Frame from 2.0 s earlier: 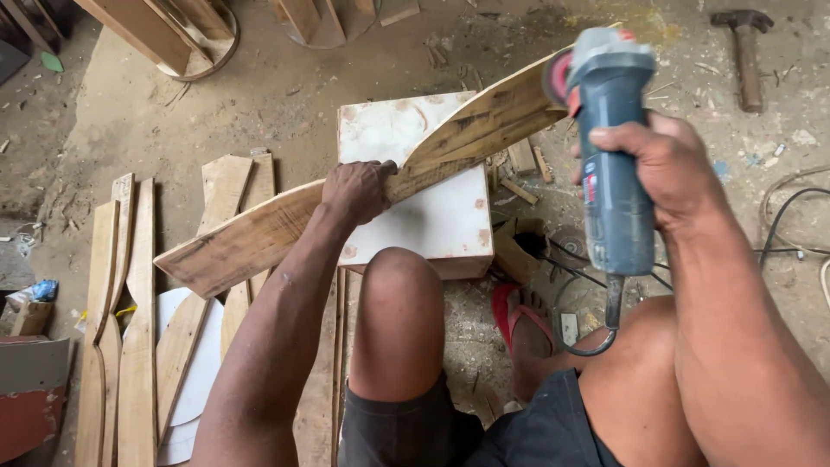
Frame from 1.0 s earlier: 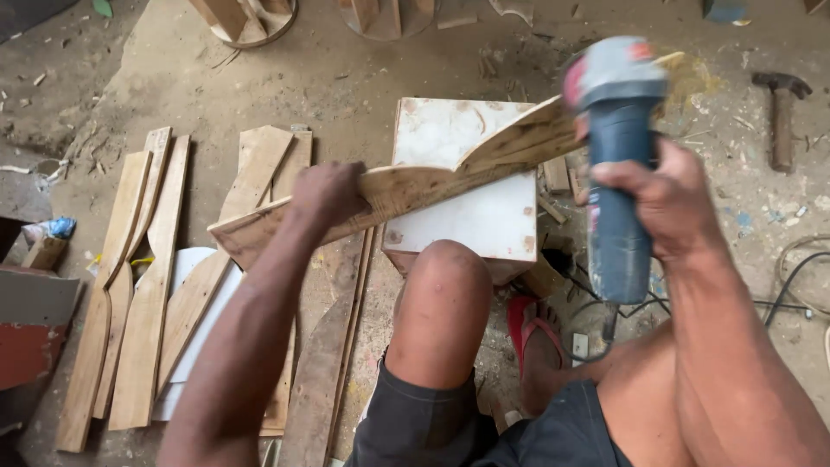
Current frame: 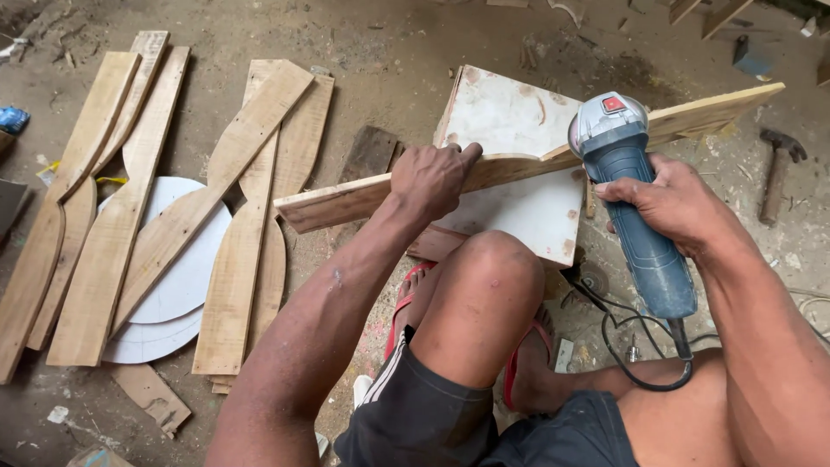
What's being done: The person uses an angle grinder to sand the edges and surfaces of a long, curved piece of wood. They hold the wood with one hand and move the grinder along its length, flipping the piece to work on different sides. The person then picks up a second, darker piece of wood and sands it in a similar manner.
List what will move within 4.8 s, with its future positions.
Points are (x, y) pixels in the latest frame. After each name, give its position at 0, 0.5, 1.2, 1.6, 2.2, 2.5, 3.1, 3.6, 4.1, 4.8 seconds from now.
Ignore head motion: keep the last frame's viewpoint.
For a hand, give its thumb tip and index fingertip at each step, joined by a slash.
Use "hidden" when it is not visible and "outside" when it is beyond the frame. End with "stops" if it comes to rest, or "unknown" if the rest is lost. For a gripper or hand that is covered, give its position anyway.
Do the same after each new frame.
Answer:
blue angle grinder: (630, 201) (620, 203) (605, 207) (604, 209) (617, 203) (607, 206) (605, 216) (623, 211) (607, 219) (611, 214)
left hand: (445, 169)/(460, 161) (462, 165)/(460, 165) (461, 163)/(461, 168) (466, 164)/(461, 170) (464, 165)/(460, 169) (464, 164)/(461, 169) (460, 167)/(460, 168) (456, 170)/(462, 164) (454, 170)/(462, 163) (469, 171)/(463, 173)
right hand: (609, 196)/(612, 182) (593, 197)/(604, 185) (579, 204)/(587, 199) (578, 204)/(588, 195) (590, 198)/(599, 183) (583, 203)/(592, 191) (581, 213)/(591, 197) (599, 205)/(610, 191) (582, 217)/(592, 202) (586, 207)/(595, 198)

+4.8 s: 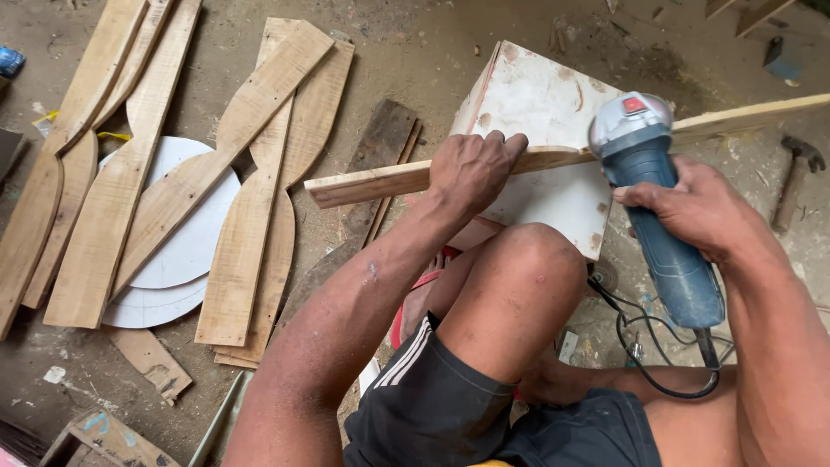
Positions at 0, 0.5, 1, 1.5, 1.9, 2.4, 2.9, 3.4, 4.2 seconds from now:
blue angle grinder: (655, 208) (645, 207) (674, 198) (654, 210) (652, 216) (765, 210) outside (682, 231) (673, 221)
long curved wooden plank: (578, 154) (573, 155) (576, 158) (580, 159) (579, 163) (571, 165) (552, 162) (559, 169) (567, 170)
left hand: (504, 151)/(498, 152) (502, 151)/(498, 153) (502, 157)/(497, 156) (499, 158)/(498, 157) (497, 158)/(498, 156) (477, 148)/(495, 129) (448, 142)/(471, 103) (477, 178)/(476, 121) (475, 158)/(485, 123)
right hand: (630, 199)/(637, 190) (616, 197)/(626, 191) (648, 187)/(670, 172) (629, 202)/(644, 184) (622, 211)/(636, 194) (753, 190)/(748, 164) outside (655, 234)/(658, 203) (649, 222)/(654, 191)

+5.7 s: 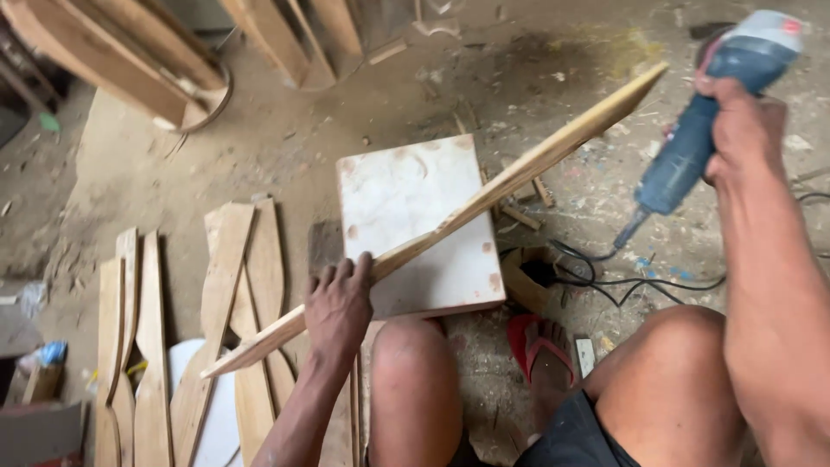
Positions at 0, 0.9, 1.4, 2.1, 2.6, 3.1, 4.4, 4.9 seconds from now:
blue angle grinder: (711, 114) (491, 271) (504, 271) (599, 163) (653, 72) (652, 159) (557, 276) (629, 218)
long curved wooden plank: (441, 232) (433, 229) (434, 221) (430, 216) (431, 214) (441, 216) (453, 237) (394, 293)
left hand: (356, 281)/(362, 261) (420, 282)/(412, 255) (417, 289)/(411, 260) (414, 291)/(405, 258) (415, 295)/(406, 257) (429, 328)/(420, 277) (362, 416)/(358, 346) outside/(289, 411)
right hand: (705, 80)/(710, 84) (463, 285)/(481, 256) (480, 277)/(494, 254) (577, 161)/(576, 147) (634, 61)/(645, 53) (634, 153)/(623, 129) (534, 276)/(536, 261) (606, 206)/(614, 197)

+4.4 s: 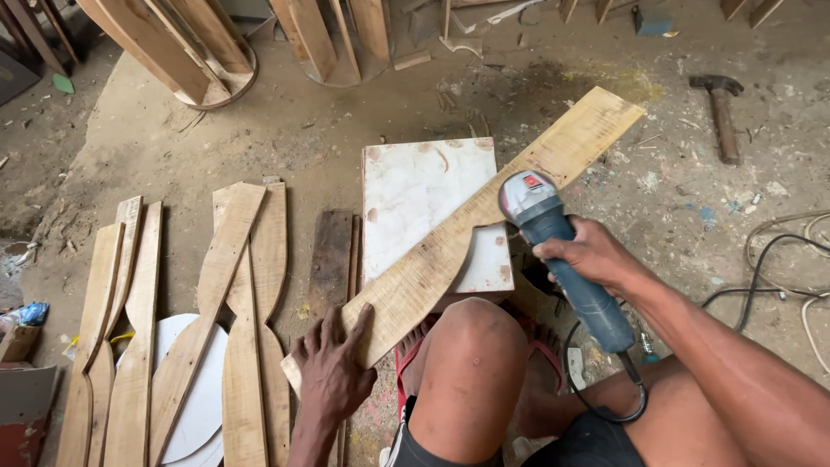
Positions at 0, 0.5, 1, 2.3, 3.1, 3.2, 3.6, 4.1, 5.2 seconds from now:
blue angle grinder: (563, 257) (631, 214) (669, 189) (484, 260) (563, 203) (560, 204) (474, 257) (520, 239) (527, 243)
long curved wooden plank: (468, 218) (402, 270) (402, 244) (497, 181) (469, 193) (468, 193) (483, 177) (469, 196) (450, 215)
left hand: (363, 373)/(368, 308) (289, 431)/(292, 365) (300, 367)/(287, 370) (378, 244)/(375, 231) (368, 246)/(371, 236) (367, 246)/(371, 236) (359, 250)/(367, 232) (382, 242)/(384, 231) (329, 314)/(310, 324)
right hand: (542, 253)/(544, 243) (612, 201)/(619, 196) (657, 169)/(659, 168) (447, 246)/(465, 238) (544, 178)/(551, 191) (537, 176)/(545, 189) (444, 233)/(461, 230) (490, 211)/(499, 220) (499, 222)/(504, 218)

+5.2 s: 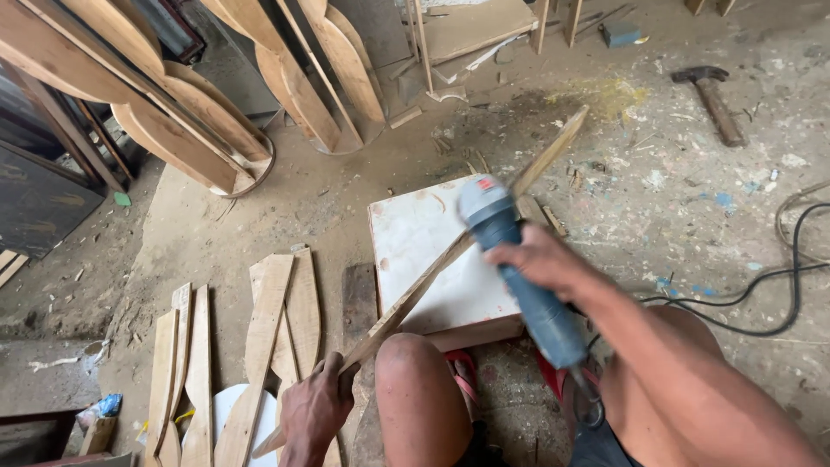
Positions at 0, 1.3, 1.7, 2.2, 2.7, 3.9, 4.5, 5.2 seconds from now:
blue angle grinder: (519, 270) (613, 165) (571, 185) (559, 209) (481, 297) (608, 162) (585, 225) (523, 242)
long curved wooden plank: (451, 253) (423, 290) (414, 300) (409, 304) (406, 299) (425, 221) (477, 222) (505, 161)
left hand: (350, 367)/(334, 379) (297, 447)/(284, 466) (291, 452)/outside (285, 450)/outside (289, 445)/(273, 461) (355, 343)/(340, 349) (353, 305)/(346, 295) (393, 297)/(388, 300)
right hand: (486, 255)/(495, 249) (589, 151)/(588, 150) (551, 173)/(546, 172) (528, 198)/(530, 190) (445, 298)/(458, 277) (600, 143)/(595, 147) (583, 201)/(559, 190) (497, 227)/(512, 227)

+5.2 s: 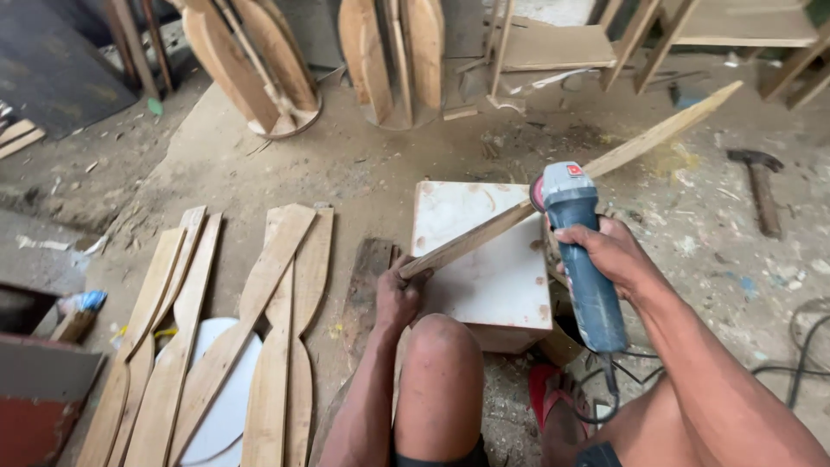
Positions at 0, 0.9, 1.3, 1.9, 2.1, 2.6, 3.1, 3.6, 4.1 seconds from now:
blue angle grinder: (582, 254) (572, 243) (523, 274) (479, 298) (480, 297) (526, 282) (586, 237) (499, 300) (580, 248)
long curved wooden plank: (586, 173) (567, 159) (541, 176) (526, 185) (526, 187) (545, 177) (583, 157) (552, 182) (574, 165)
right hand: (563, 232)/(574, 237) (549, 231)/(548, 225) (489, 262)/(496, 252) (448, 293)/(459, 280) (445, 292)/(460, 278) (487, 270)/(502, 259) (559, 223)/(561, 219) (463, 300)/(480, 287) (549, 229)/(561, 229)

